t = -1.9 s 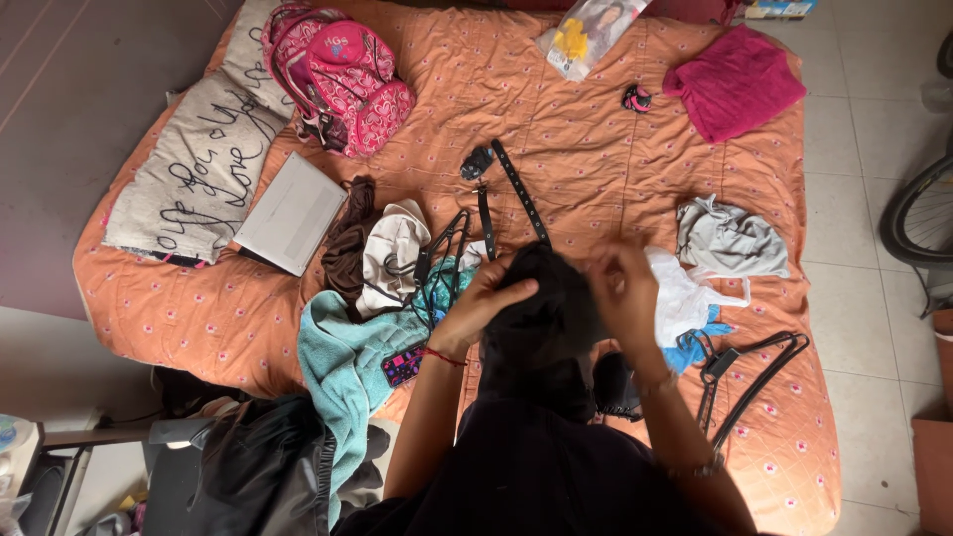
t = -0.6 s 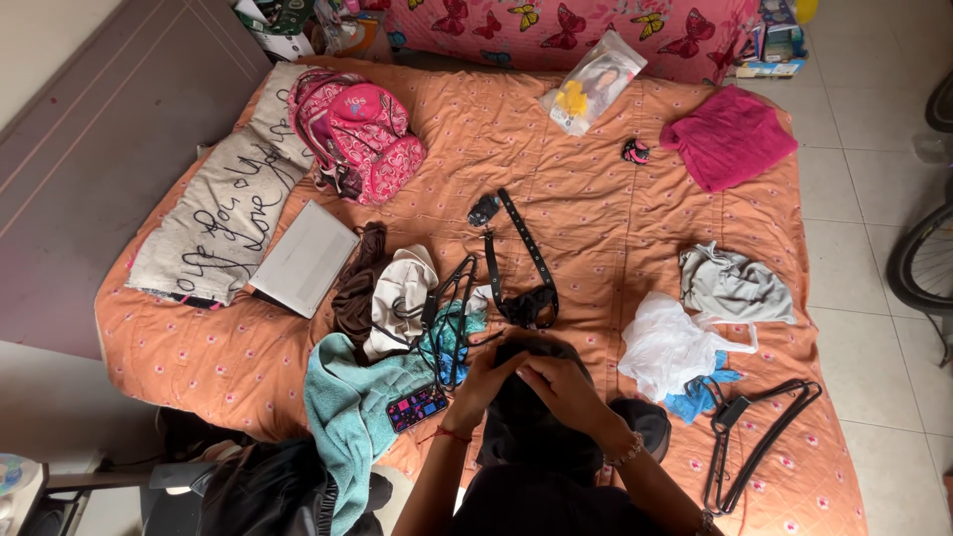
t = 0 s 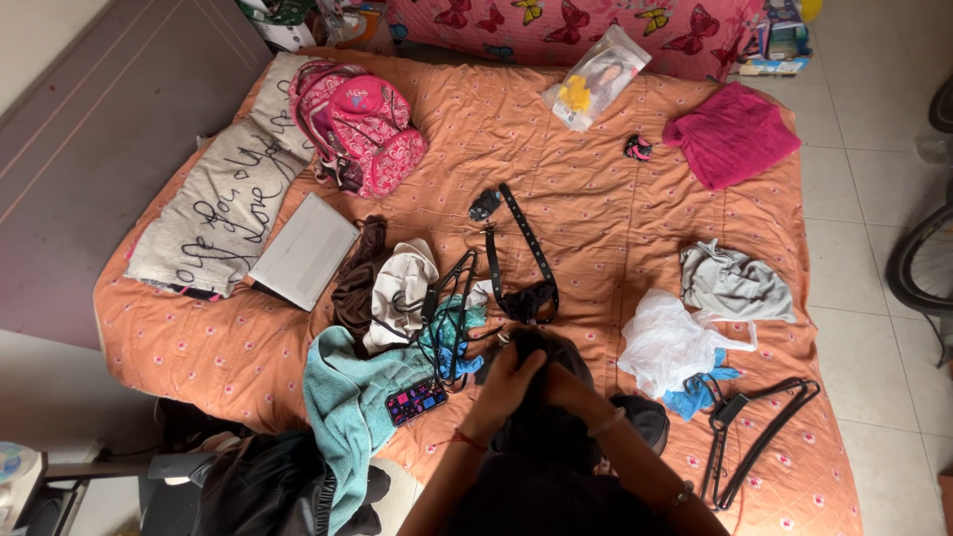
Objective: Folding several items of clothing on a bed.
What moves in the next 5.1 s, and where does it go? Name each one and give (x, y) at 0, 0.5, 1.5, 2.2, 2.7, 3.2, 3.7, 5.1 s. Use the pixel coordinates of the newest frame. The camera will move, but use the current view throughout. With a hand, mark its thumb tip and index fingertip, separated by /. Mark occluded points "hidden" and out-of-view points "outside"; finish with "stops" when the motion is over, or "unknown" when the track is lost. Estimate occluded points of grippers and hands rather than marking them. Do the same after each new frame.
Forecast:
black garment with drawstring: (542, 387) (541, 374) (525, 387) (524, 380) (524, 384) (519, 351) (511, 355) (526, 326)
left hand: (540, 354)/(542, 339) (581, 398)/(571, 360) (520, 349)/(512, 334) (488, 336)/(501, 338) (499, 336)/(514, 338) (448, 308)/(462, 308) (491, 314)/(494, 277) (513, 310)/(506, 262)
right hand: (535, 356)/(526, 343) (533, 349)/(525, 340) (532, 348)/(517, 321) (506, 389)/(507, 390) (517, 384)/(505, 357) (587, 306)/(590, 303) (529, 347)/(543, 315) (553, 337)/(547, 312)

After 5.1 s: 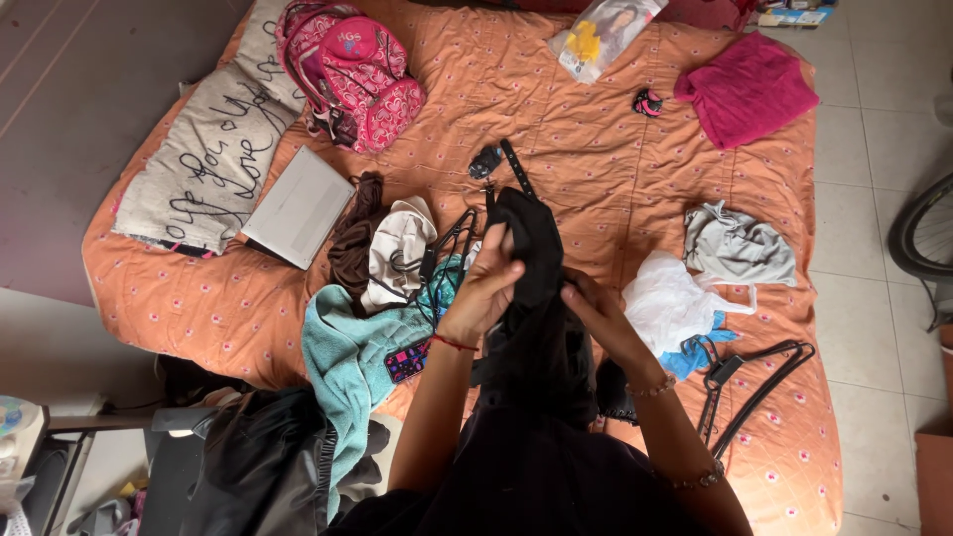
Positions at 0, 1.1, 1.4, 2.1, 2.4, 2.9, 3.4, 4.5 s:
black garment with drawstring: (532, 283) (549, 306) (540, 296) (552, 340) (525, 334) (529, 333) (539, 351) (538, 325)
left hand: (519, 267)/(512, 217) (503, 271)/(496, 286) (496, 254)/(515, 253) (592, 374)/(587, 337) (501, 291)/(488, 289) (540, 315)/(520, 289) (540, 291)/(539, 289) (541, 288)/(545, 291)
right hand: (559, 295)/(553, 269) (591, 252)/(585, 251) (568, 282)/(591, 248) (533, 326)/(533, 299) (536, 324)/(532, 296) (523, 331)/(533, 293) (526, 337)/(521, 309) (530, 308)/(558, 271)

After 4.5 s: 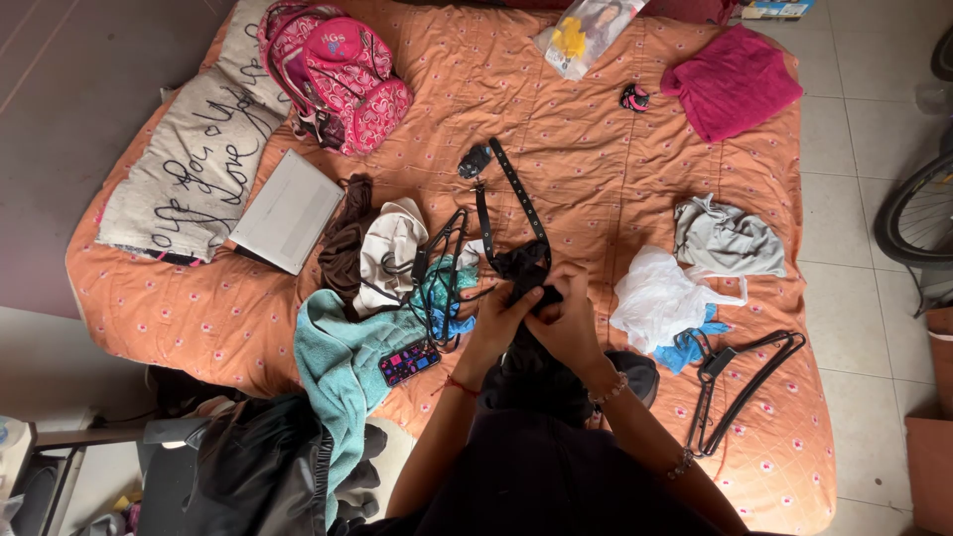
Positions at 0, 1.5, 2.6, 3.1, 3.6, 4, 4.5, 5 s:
black garment with drawstring: (533, 328) (538, 308) (535, 294) (521, 304) (564, 292) (558, 300) (670, 345) outside
left hand: (535, 291)/(539, 293) (481, 262)/(495, 269) (468, 278)/(505, 241) (520, 274)/(529, 259) (513, 298)/(516, 285) (532, 265)/(543, 242) (547, 303)/(564, 252) (680, 456)/(638, 443)
right hand: (525, 311)/(552, 273) (607, 273)/(593, 284) (599, 307)/(592, 275) (537, 274)/(542, 256) (626, 251)/(618, 227) (596, 317)/(610, 278) (878, 338)/(806, 308) outside

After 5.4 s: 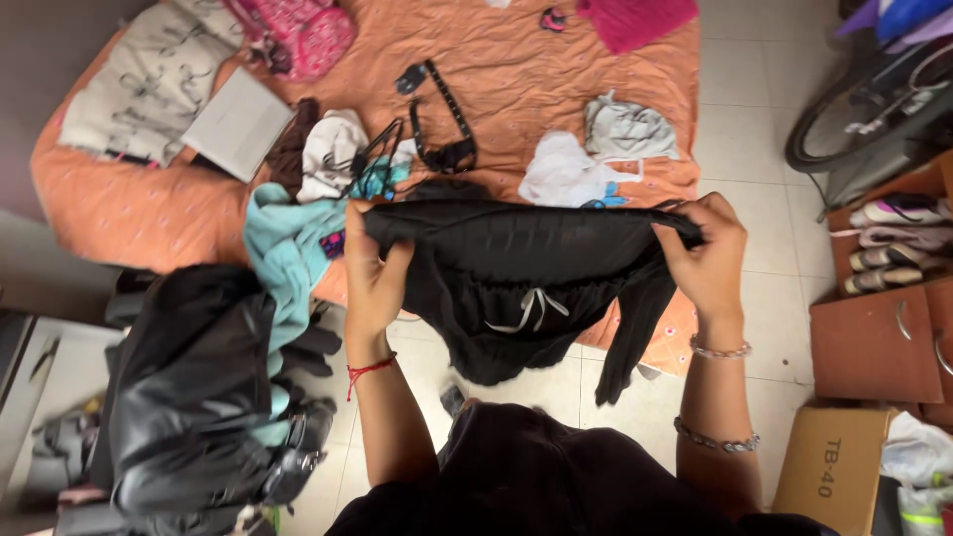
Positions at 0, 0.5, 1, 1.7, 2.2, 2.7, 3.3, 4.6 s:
black garment with drawstring: (529, 283) (490, 302) (439, 313) (404, 321) (418, 292) (423, 276) (437, 281) (466, 330)
left hand: (407, 247)/(382, 207) (367, 277)/(353, 297) (405, 283)/(418, 302) (400, 314)/(401, 280) (371, 238)/(409, 237) (387, 201)/(423, 207) (388, 297)/(468, 350) (445, 352)/(448, 335)
right hand: (659, 221)/(666, 211) (605, 244)/(599, 256) (470, 275)/(452, 282) (431, 269)/(441, 289) (471, 216)/(475, 213) (437, 285)/(434, 252) (460, 256)/(457, 247) (495, 233)/(502, 246)

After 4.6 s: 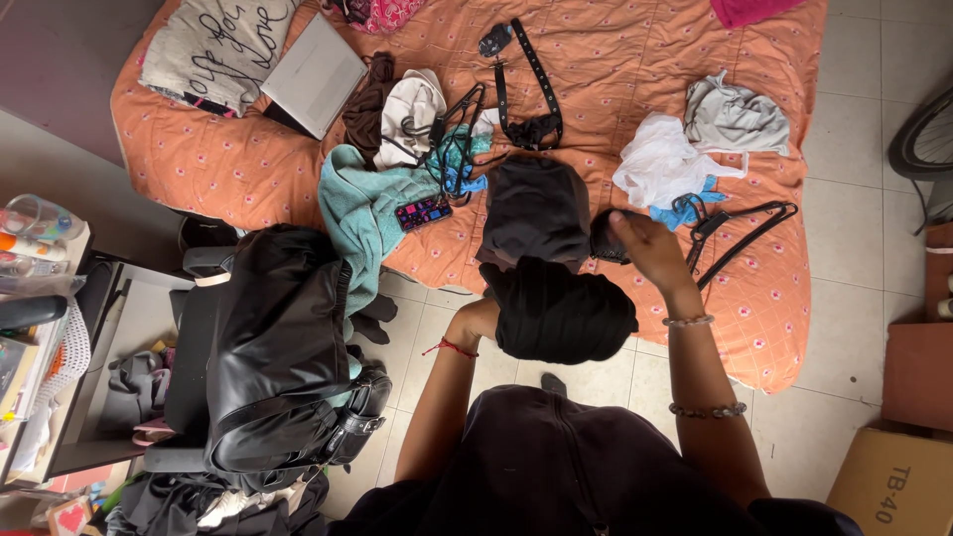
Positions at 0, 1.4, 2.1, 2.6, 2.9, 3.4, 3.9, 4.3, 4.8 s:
black garment with drawstring: (560, 313) (572, 236) (543, 221) (541, 189) (541, 206) (515, 184) stops
left hand: (533, 331)/(537, 315) (552, 241)/(513, 222) (532, 221)/(532, 218) (534, 214)/(533, 188) (536, 232)/(531, 209) (511, 190)/(513, 191) (464, 178)/(470, 167) (407, 177)/(404, 171) (363, 165)/(346, 161)
right hand: (614, 217)/(611, 229) (630, 194)/(581, 200) (555, 226)/(555, 232) (536, 216)/(552, 190) (536, 225)/(545, 202) (538, 202)/(543, 190) (492, 184)/(491, 178) (439, 176)/(447, 172) (366, 143)/(375, 147)

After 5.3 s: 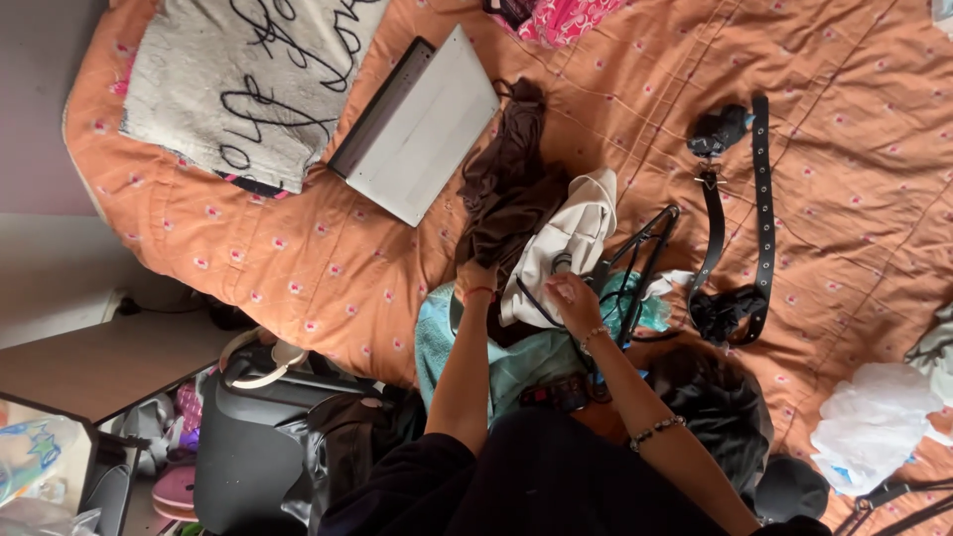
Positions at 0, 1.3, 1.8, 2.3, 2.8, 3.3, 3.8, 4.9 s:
brown garment: (509, 223) (738, 474) outside outside outside outside outside outside
left hand: (501, 258)/(481, 259) outside outside outside outside outside outside outside
right hand: (545, 286)/(548, 280) (738, 456)/(729, 394) outside outside outside outside outside outside

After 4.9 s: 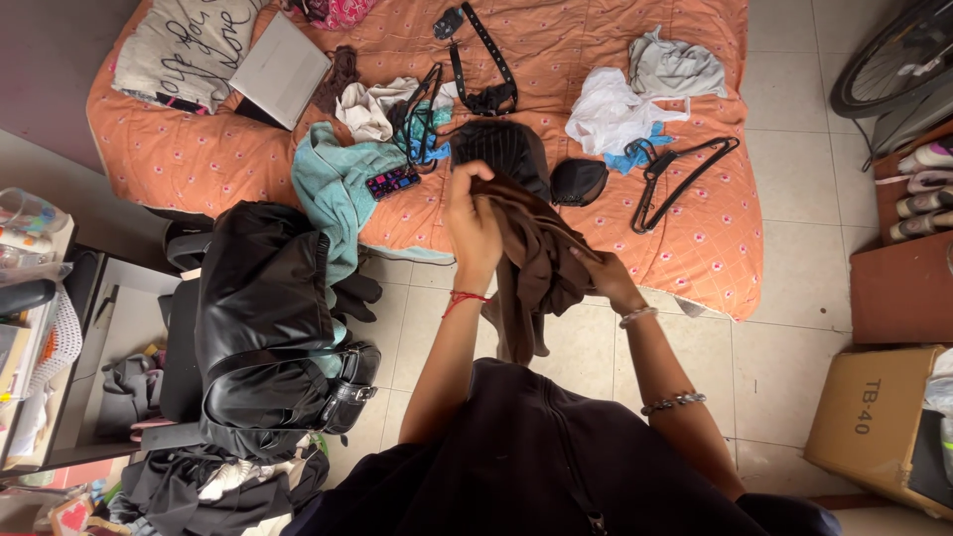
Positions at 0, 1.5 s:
brown garment: (533, 261) (563, 244)
right hand: (573, 249)/(579, 251) (691, 214)/(703, 205)

